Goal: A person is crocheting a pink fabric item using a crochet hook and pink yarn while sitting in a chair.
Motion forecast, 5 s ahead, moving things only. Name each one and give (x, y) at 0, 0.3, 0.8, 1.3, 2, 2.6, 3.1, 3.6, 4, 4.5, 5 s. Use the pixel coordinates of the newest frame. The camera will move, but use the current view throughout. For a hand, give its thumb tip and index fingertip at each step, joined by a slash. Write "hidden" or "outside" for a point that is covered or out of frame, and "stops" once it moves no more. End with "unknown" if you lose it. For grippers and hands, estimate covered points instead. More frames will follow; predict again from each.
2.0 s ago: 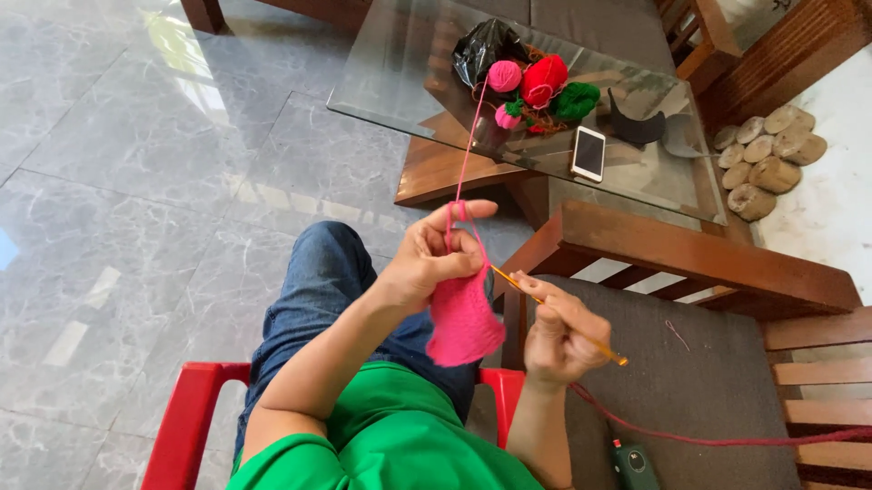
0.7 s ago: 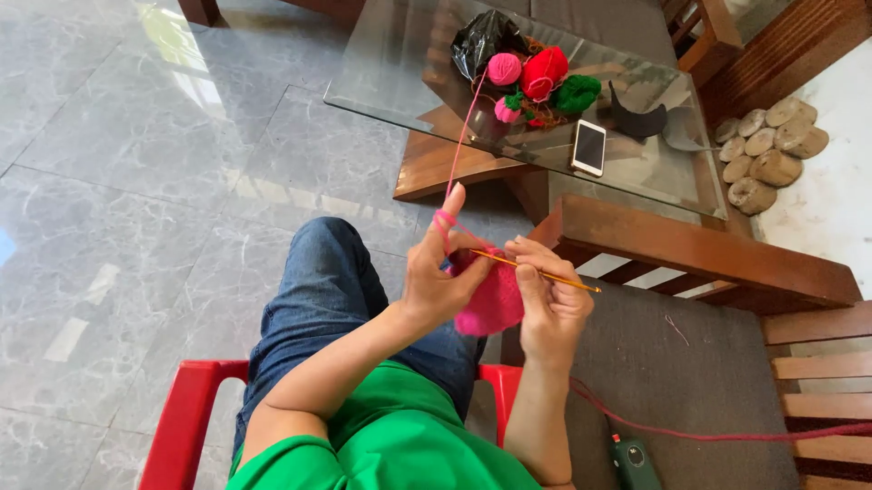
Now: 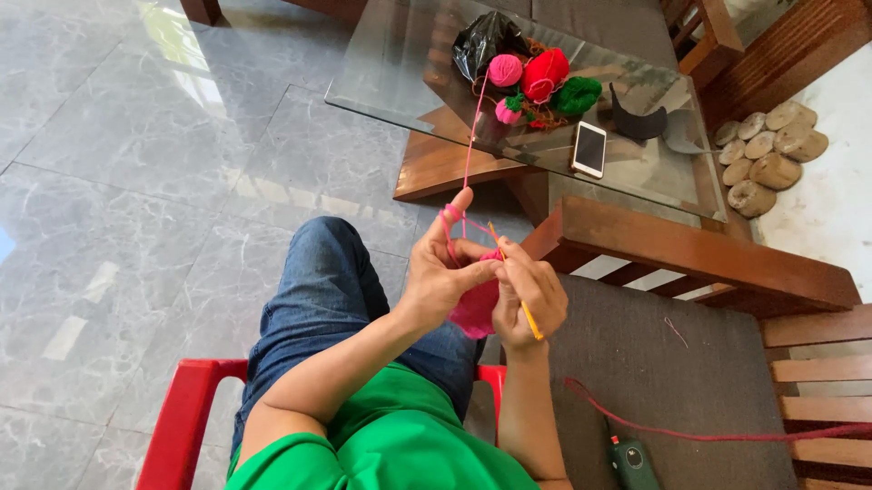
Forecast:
orange crochet hook: (515, 282) (553, 266) (564, 264) (571, 273) (511, 278) (562, 290) (552, 269) (515, 284) (532, 275) (548, 304) (575, 285)
pink crocheted fabric piece: (476, 302) (479, 299) (467, 297) (469, 295) (472, 282) (464, 296) (465, 311) (463, 303) (467, 307) (460, 301) (457, 320)
left hand: (500, 267)/(466, 191) (506, 278)/(498, 205) (493, 280)/(498, 217) (494, 281)/(503, 223) (491, 250)/(473, 193) (487, 276)/(483, 202) (488, 282)/(494, 220) (494, 266)/(475, 199) (491, 272)/(480, 206) (490, 263)/(482, 209) (492, 287)/(504, 256)
right hand: (501, 264)/(501, 264) (562, 265)/(550, 260) (575, 261)/(560, 264) (578, 272)/(565, 274) (495, 268)/(504, 265) (556, 287)/(549, 281) (550, 265)/(546, 265) (502, 274)/(507, 270) (528, 269)/(524, 270) (540, 290)/(518, 286) (583, 274)/(571, 281)

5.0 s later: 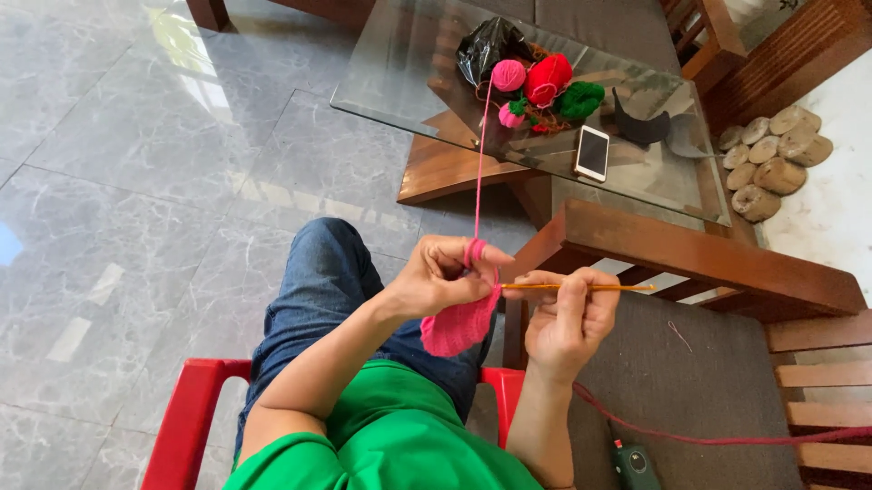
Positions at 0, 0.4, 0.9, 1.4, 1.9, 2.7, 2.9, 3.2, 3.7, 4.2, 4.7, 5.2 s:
orange crochet hook: (576, 287) (569, 277) (554, 264) (545, 276) (509, 285) (566, 300) (564, 304) (568, 302) (529, 279) (528, 278) (531, 291) (518, 282)
pink crocheted fabric piece: (459, 321) (473, 313) (486, 319) (489, 329) (479, 298) (466, 314) (465, 315) (448, 323) (483, 305) stops
left hand: (494, 289)/(506, 258) (501, 281)/(504, 243) (488, 269)/(491, 244) (461, 282)/(497, 217) (501, 274)/(467, 193) (490, 273)/(486, 212) (479, 267)/(486, 212) (477, 279)/(497, 241) (505, 274)/(488, 212) (505, 271)/(465, 192) (485, 260)/(462, 196) (502, 273)/(482, 215)
right hand: (584, 277)/(573, 283) (572, 275)/(566, 274) (568, 261)/(556, 263) (553, 268)/(544, 273) (500, 275)/(498, 280) (564, 296)/(560, 294) (562, 299)/(557, 294) (564, 292)/(556, 297) (521, 276)/(527, 277) (517, 275)/(526, 277) (508, 272)/(512, 271) (504, 271)/(500, 276)

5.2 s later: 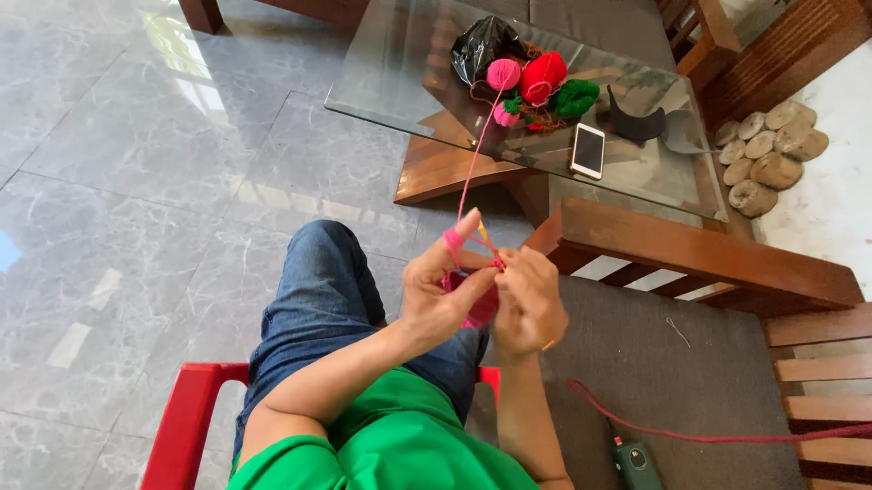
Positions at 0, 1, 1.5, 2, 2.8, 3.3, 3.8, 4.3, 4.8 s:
orange crochet hook: (514, 280) (557, 290) (564, 290) (567, 298) (557, 277) (571, 276) (528, 284) (542, 300) (542, 304)
pink crocheted fabric piece: (477, 299) (470, 298) (467, 300) (449, 322) (483, 296) (498, 313) (478, 293) (491, 288) (494, 288)
left hand: (497, 272)/(475, 213) (483, 267)/(464, 206) (487, 267)/(472, 207) (473, 275)/(493, 236) (501, 274)/(437, 183) (451, 244)/(433, 259) (463, 235)/(424, 167) (464, 242)/(450, 253) (465, 229)/(455, 236)
right hand: (499, 270)/(495, 274) (544, 283)/(546, 279) (554, 284)/(554, 282) (563, 294)/(562, 293) (553, 268)/(547, 271) (564, 261)/(559, 272) (514, 268)/(515, 265) (531, 291)/(537, 280) (530, 300)/(537, 287)

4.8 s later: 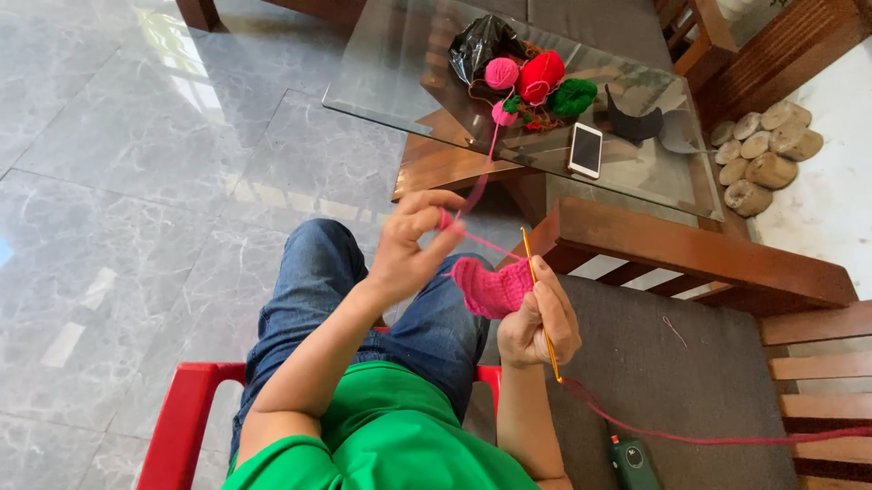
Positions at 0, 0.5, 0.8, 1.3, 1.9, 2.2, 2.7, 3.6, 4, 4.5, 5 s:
orange crochet hook: (541, 304) (524, 295) (523, 286) (517, 288) (549, 305) (560, 304) (558, 279) (512, 284) (541, 304) (555, 315) (561, 305)
pink crocheted fabric piece: (493, 287) (482, 299) (475, 284) (478, 290) (466, 298) (455, 321) (462, 317) (480, 287) (482, 288) (456, 319) (456, 299)
left hand: (464, 229)/(455, 235) (506, 275)/(494, 201) (505, 274)/(493, 217) (498, 271)/(482, 207) (489, 266)/(480, 212) (475, 277)/(485, 236) (487, 285)/(489, 250) (492, 261)/(485, 224) (487, 255)/(484, 223) (470, 273)/(478, 253) (470, 276)/(480, 260)
right hand: (529, 300)/(535, 286) (517, 294)/(518, 283) (511, 278)/(511, 270) (508, 278)/(509, 275) (550, 306)/(539, 294) (563, 303)/(550, 298) (558, 279)/(544, 277) (501, 278)/(506, 270) (539, 309)/(533, 291) (551, 314)/(538, 302) (557, 295)/(544, 291)

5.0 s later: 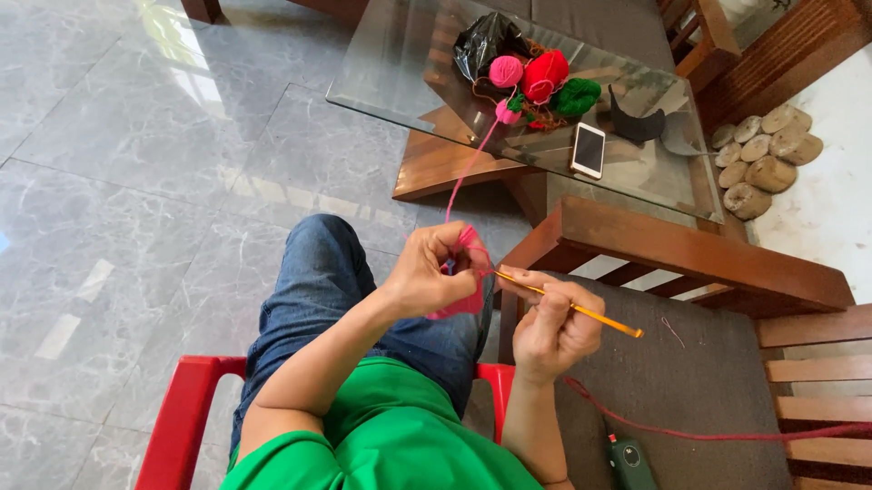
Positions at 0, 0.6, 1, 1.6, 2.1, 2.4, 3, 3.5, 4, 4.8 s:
orange crochet hook: (567, 304) (563, 296) (559, 290) (550, 259) (556, 274) (554, 261) (516, 283) (531, 266) (536, 272) (529, 313)
pink crocheted fabric piece: (461, 297) (436, 327) (440, 323) (474, 301) (523, 265) (483, 293) (454, 311) (417, 318) (406, 316) (451, 320)
left hand: (475, 274)/(485, 258) (476, 291)/(479, 271) (479, 291)/(478, 269) (492, 262)/(493, 243) (518, 289)/(463, 192) (489, 261)/(484, 188) (500, 275)/(450, 178) (472, 298)/(475, 196) (461, 295)/(482, 210) (486, 273)/(467, 206)
right hand: (563, 294)/(550, 290) (560, 290)/(546, 289) (557, 283)/(546, 289) (567, 255)/(550, 257) (558, 266)/(549, 269) (557, 254)/(544, 256) (507, 276)/(515, 260) (543, 261)/(533, 263) (544, 269)/(532, 274) (517, 311)/(526, 300)

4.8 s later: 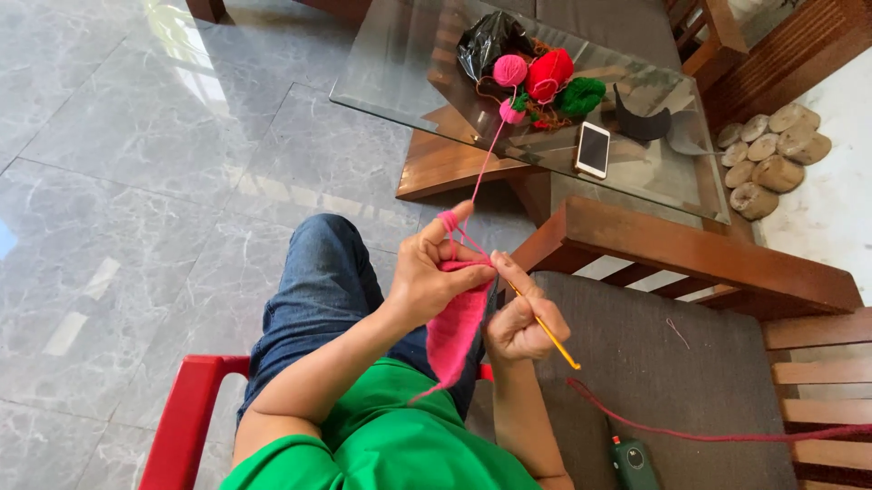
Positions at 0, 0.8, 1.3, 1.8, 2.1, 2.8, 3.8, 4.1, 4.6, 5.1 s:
orange crochet hook: (535, 314) (554, 314) (543, 275) (535, 284) (517, 285) (560, 303) (530, 270) (573, 280) (571, 282) (515, 282)
pink crocheted fabric piece: (456, 320) (424, 309) (433, 320) (481, 281) (469, 310) (436, 320) (468, 314) (516, 317) (504, 330) (471, 317)
left hand: (492, 274)/(474, 206) (470, 286)/(472, 203) (484, 292)/(492, 217) (497, 278)/(478, 189) (494, 268)/(483, 202) (480, 290)/(487, 211) (484, 286)/(493, 241) (471, 243)/(477, 234) (465, 252)/(492, 262) (503, 269)/(478, 190)
right hand: (524, 312)/(532, 302) (543, 297)/(532, 323) (545, 270)/(540, 271) (529, 280)/(531, 279) (500, 274)/(504, 273) (556, 294)/(547, 301) (538, 265)/(533, 271) (583, 274)/(575, 276) (581, 277)/(573, 279) (504, 269)/(507, 275)

